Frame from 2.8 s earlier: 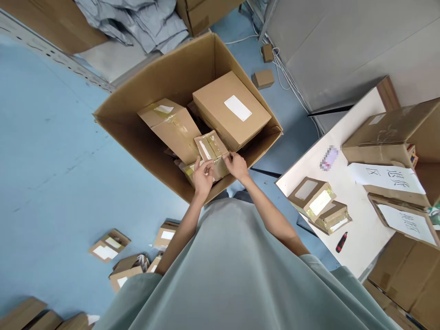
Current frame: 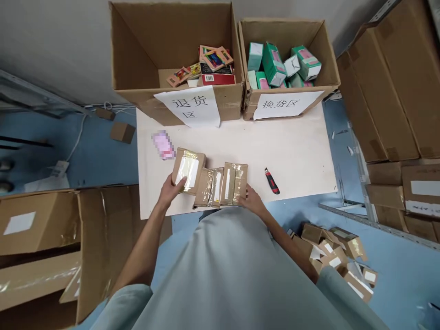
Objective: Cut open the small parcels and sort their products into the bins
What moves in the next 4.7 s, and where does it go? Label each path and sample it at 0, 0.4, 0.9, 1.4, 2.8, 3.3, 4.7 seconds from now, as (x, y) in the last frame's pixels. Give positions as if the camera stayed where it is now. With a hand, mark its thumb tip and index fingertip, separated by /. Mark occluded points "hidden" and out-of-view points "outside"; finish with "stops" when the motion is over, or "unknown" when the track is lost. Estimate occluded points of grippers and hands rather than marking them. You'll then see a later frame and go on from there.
small taped parcel with white labels: (188, 171) (187, 180) (190, 151) (233, 125) (238, 133) stops
small crumpled taped parcel: (210, 187) (210, 194) (217, 171) (259, 134) (263, 137) stops
small oblong taped parcel: (234, 183) (235, 189) (246, 169) (279, 129) (289, 161) (235, 178) (230, 182)
left hand: (187, 178)/(180, 173) (189, 189)/(181, 186) (190, 164)/(181, 158) (235, 137)/(226, 133) (261, 160)/(255, 144) (190, 168)/(201, 160) (208, 193)/(209, 182)
right hand: (236, 198)/(239, 185) (240, 197)/(238, 187) (253, 180)/(252, 166) (285, 140)/(291, 129) (315, 169)/(303, 168) (253, 187)/(247, 179) (240, 201)/(242, 173)

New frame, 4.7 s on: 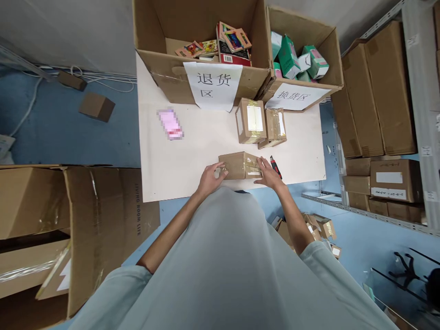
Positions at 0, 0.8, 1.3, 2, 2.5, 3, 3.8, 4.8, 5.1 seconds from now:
small oblong taped parcel: (241, 166) (262, 166) (263, 167) (269, 168) (274, 168) (230, 170) (247, 167) (222, 167) (233, 165)
left hand: (226, 172)/(225, 163) (242, 165)/(242, 161) (246, 168)/(246, 166) (260, 168)/(259, 168) (264, 168)/(259, 167) (216, 169)/(212, 169) (251, 169)/(251, 165) (205, 164)/(202, 165) (222, 152)/(214, 140)
right hand: (252, 183)/(254, 157) (276, 168)/(274, 159) (274, 168)/(271, 161) (284, 167)/(281, 162) (289, 165)/(289, 162) (245, 165)/(245, 167) (265, 165)/(261, 169) (235, 167)/(235, 165) (269, 150)/(272, 149)

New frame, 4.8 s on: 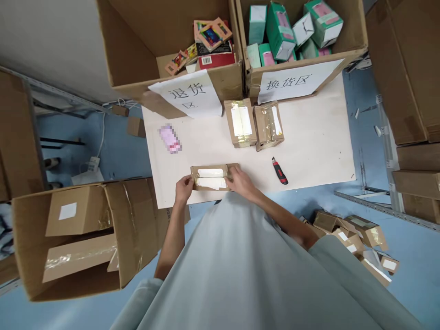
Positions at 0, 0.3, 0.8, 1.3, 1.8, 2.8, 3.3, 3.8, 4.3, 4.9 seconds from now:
small taped parcel with white labels: (241, 123) (241, 123) (246, 123) (267, 117) stops
small crumpled taped parcel: (269, 125) (269, 125) (282, 121) (296, 117) stops
small oblong taped parcel: (214, 177) (224, 175) (219, 175) (219, 175) (219, 175) (221, 175) (220, 175) (222, 175) (222, 176) (221, 172)
red and black utility knife: (279, 171) (279, 171) (279, 171) (279, 171) (265, 178) (212, 179) (209, 179) (250, 176) (257, 176) (251, 174)
left hand: (196, 176)/(195, 177) (211, 163)/(203, 150) (244, 139)/(240, 135) (257, 141)/(256, 134) (197, 176)/(194, 172) (204, 181)/(207, 173) (204, 179)/(207, 174) (203, 180)/(206, 174) (204, 180)/(205, 174) (214, 179)/(212, 172)
right hand: (225, 177)/(227, 174) (266, 153)/(271, 151) unknown

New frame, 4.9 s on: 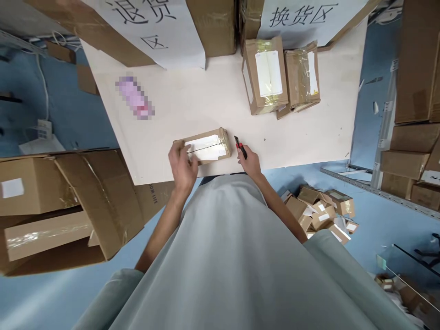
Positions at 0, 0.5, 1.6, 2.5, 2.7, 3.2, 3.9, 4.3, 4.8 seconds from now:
red and black utility knife: (241, 149) (229, 151) (220, 157) (236, 159) (239, 155) (238, 152) (236, 154) (230, 152) (165, 170)
left hand: (196, 154)/(194, 146) (223, 151)/(227, 140) (229, 152)/(232, 144) (233, 157)/(230, 148) (234, 158)/(229, 146) (229, 139)/(229, 131) (208, 145)/(202, 128) (182, 146)/(184, 138) (185, 143)/(185, 141)
right hand: (239, 149)/(236, 150) (231, 153)/(228, 146) (232, 158)/(234, 158) (238, 161)/(238, 160) (240, 156)/(239, 154) (228, 150)/(235, 148) (228, 149)/(235, 150) (232, 148)/(239, 146) (200, 164)/(204, 154)

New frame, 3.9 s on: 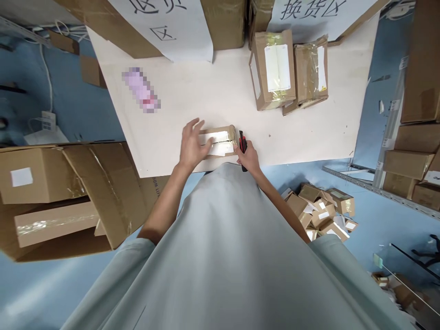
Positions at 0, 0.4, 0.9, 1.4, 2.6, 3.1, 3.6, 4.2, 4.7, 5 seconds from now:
red and black utility knife: (243, 148) (244, 144) (200, 156) (183, 158) (238, 157) (241, 152) (259, 138) (255, 143) stops
left hand: (214, 139)/(208, 122) (188, 139)/(189, 131) (191, 137)/(190, 134) (191, 140)/(192, 134) (202, 147)/(205, 132) (186, 129)/(187, 117) (213, 160)/(204, 149) (211, 163)/(206, 160) (203, 156)/(205, 153) (207, 158)/(209, 155)
right hand: (233, 144)/(239, 145) (237, 143)/(244, 142) (206, 158)/(209, 148) (191, 160)/(199, 149) (237, 157)/(243, 153) (235, 146)/(243, 151) (256, 140)/(261, 129) (230, 112)/(238, 113) (221, 147)/(224, 146) (227, 155)/(227, 149)

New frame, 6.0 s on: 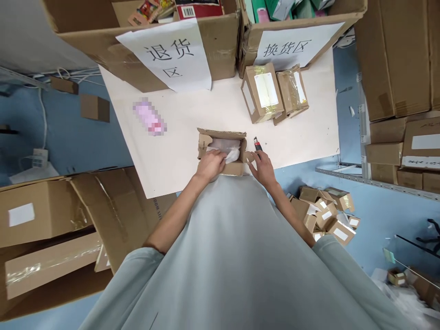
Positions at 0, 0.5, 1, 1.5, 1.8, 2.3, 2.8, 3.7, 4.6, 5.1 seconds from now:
white foam wrapping sheet: (225, 150) (215, 145) (211, 142) (195, 120) (111, 71) (208, 83) (202, 95) stops
small colorful orange product pack: hidden hidden hidden hidden hidden hidden hidden hidden (229, 142) (214, 128)
left hand: (224, 159)/(227, 160) (201, 146)/(200, 147) (207, 132)/(207, 133) (204, 126)/(196, 124) (168, 91)/(150, 82) (202, 109)/(202, 87) (211, 153)/(194, 129) (212, 151)/(220, 143) (220, 141)/(222, 145) (201, 124)/(199, 126)
right hand: (249, 162)/(248, 153) (247, 157)/(246, 148) (220, 147)/(216, 141) (208, 119)/(205, 106) (212, 124)/(217, 92) (207, 88)/(204, 68) (231, 131)/(230, 115) (236, 149)/(239, 131) (239, 146)/(240, 132) (233, 135)/(232, 129)

